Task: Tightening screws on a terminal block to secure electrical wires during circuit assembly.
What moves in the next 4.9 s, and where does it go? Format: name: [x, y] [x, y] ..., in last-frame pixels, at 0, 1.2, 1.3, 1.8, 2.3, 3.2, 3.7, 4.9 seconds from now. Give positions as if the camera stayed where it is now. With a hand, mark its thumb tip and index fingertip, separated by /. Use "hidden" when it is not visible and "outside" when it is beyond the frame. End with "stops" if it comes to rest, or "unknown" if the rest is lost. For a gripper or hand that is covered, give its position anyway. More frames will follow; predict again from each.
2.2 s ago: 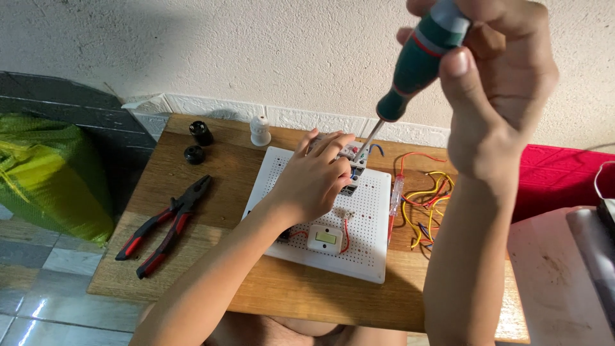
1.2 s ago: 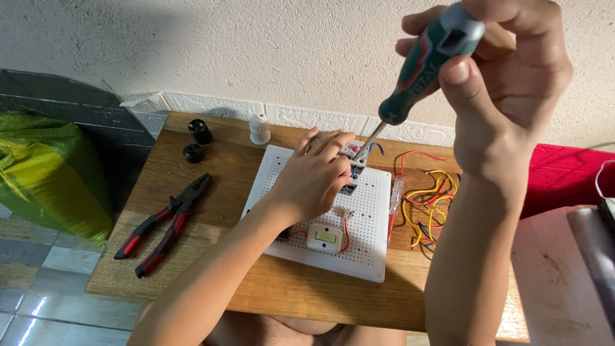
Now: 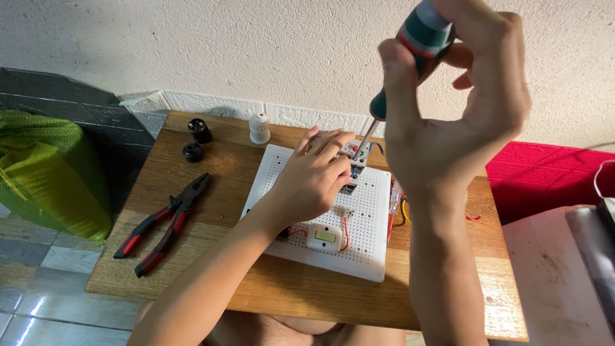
green and red screwdriver: [419, 58] [408, 69] [398, 75] [434, 59] [390, 72] [398, 73] [417, 54] [390, 78]
right hand: [398, 38]/[428, 6] [449, 44]/[457, 6] [434, 57]/[440, 6] [384, 31]/[461, 1] [420, 59]/[430, 2] [427, 60]/[444, 4] [373, 42]/outside [421, 68]/[433, 13]

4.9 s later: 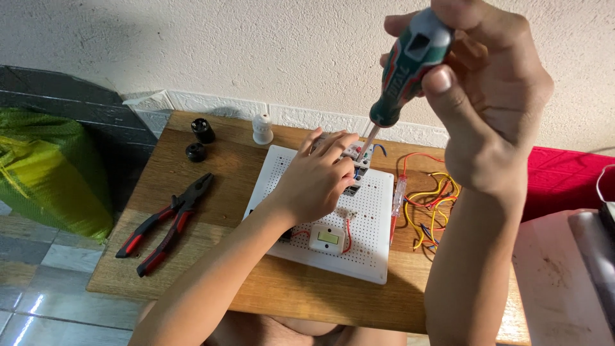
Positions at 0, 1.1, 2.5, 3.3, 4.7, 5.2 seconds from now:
green and red screwdriver: [400, 81] [443, 53] [420, 72] [412, 65] [426, 44] [408, 42]
right hand: [432, 71]/[444, 17] [415, 27]/[467, 8] [457, 61]/[477, 5] [439, 34]/outside [404, 29]/[429, 10] [393, 44]/[420, 7]

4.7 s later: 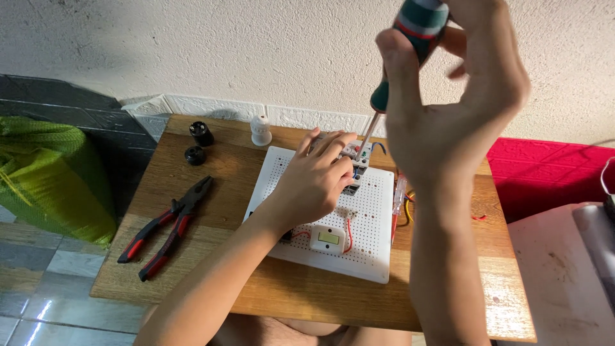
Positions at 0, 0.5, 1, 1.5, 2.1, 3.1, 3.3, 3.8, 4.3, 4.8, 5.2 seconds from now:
green and red screwdriver: [417, 40] [399, 38] [398, 46] [398, 50] [424, 53] [382, 56] [399, 43] [371, 51] [375, 22] [371, 46] [368, 34]
left hand: [347, 174]/[344, 178] [350, 173]/[344, 177] [347, 172]/[343, 178] [347, 172]/[342, 178] [348, 179]/[340, 166] [356, 155]/[347, 104] [384, 56]/outside [381, 23]/outside [388, 27]/outside [425, 55]/outside [388, 35]/outside
right hand: [394, 25]/[418, 5] [384, 41]/[410, 3] [368, 35]/[408, 6] [360, 31]/[401, 30] [446, 14]/outside [390, 46]/outside [413, 39]/outside [387, 55]/outside [425, 77]/[433, 29] [357, 179]/[361, 177] [342, 185]/[346, 172]

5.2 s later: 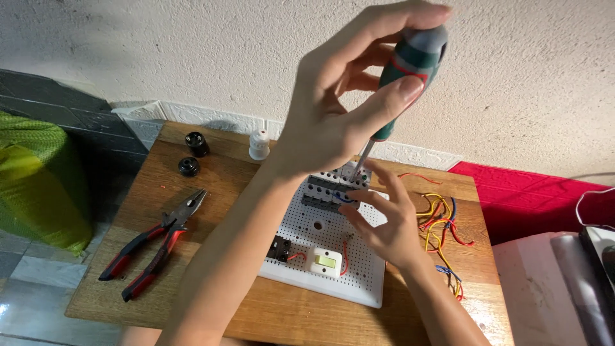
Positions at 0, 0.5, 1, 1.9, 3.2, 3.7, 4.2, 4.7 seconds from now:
green and red screwdriver: [398, 81] [419, 99] [418, 100] [420, 105] [427, 111] [437, 118] [430, 108] [429, 109]
left hand: [417, 84]/[434, 26] [459, 107]/[473, 42] [452, 106]/[482, 44] [479, 104]/[467, 43] [447, 114]/[498, 49] [482, 112]/[497, 55] [467, 116]/[497, 50] [445, 115]/[494, 54]

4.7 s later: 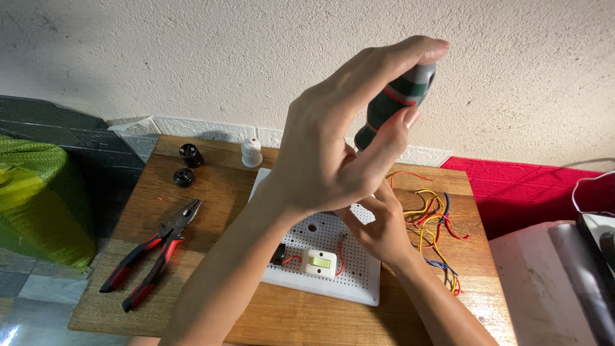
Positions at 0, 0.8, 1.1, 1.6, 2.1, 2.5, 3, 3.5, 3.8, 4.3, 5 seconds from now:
green and red screwdriver: [386, 110] [389, 116] [388, 112] [390, 111] [391, 120] [388, 110] [379, 114] [390, 118] [392, 114] [394, 124] [379, 111]
left hand: [402, 114]/[436, 56] [433, 116]/[435, 56] [426, 119]/[430, 67] [422, 106]/[436, 58] [451, 120]/[423, 67] [431, 119]/[434, 48] [408, 118]/[447, 59] [448, 113]/[432, 55] [401, 115]/[445, 53] [442, 107]/[431, 65] [405, 112]/[431, 57]
right hand: [341, 207]/[337, 195] [345, 208]/[344, 201] [340, 207]/[338, 199] [344, 210]/[343, 205] [347, 211]/[344, 208] [340, 206]/[338, 196] [342, 211]/[340, 197] [340, 205]/[338, 197] [342, 209]/[339, 194] [337, 205]/[334, 194] [339, 204]/[338, 198]

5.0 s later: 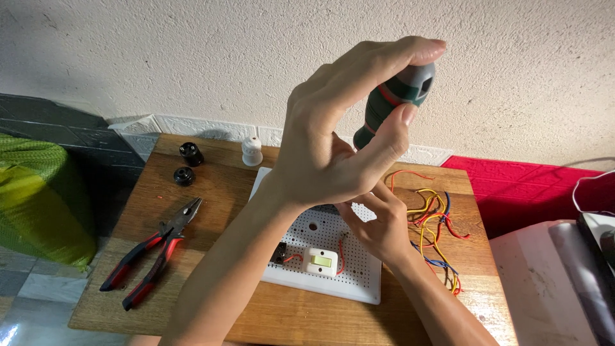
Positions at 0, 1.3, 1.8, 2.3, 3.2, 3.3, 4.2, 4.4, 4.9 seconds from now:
green and red screwdriver: [382, 108] [389, 114] hidden hidden [390, 98] [387, 91] [368, 104] [384, 109] [386, 52]
left hand: [408, 108]/[435, 52] [409, 114]/[426, 66] unknown
right hand: [341, 202]/[340, 197] [346, 199]/[353, 197] [341, 195]/[360, 199] [343, 194]/[360, 193] [334, 195]/[355, 188] [334, 194]/[355, 188] [340, 193]/[361, 191] [344, 193]/[359, 182] [335, 191]/[352, 184]

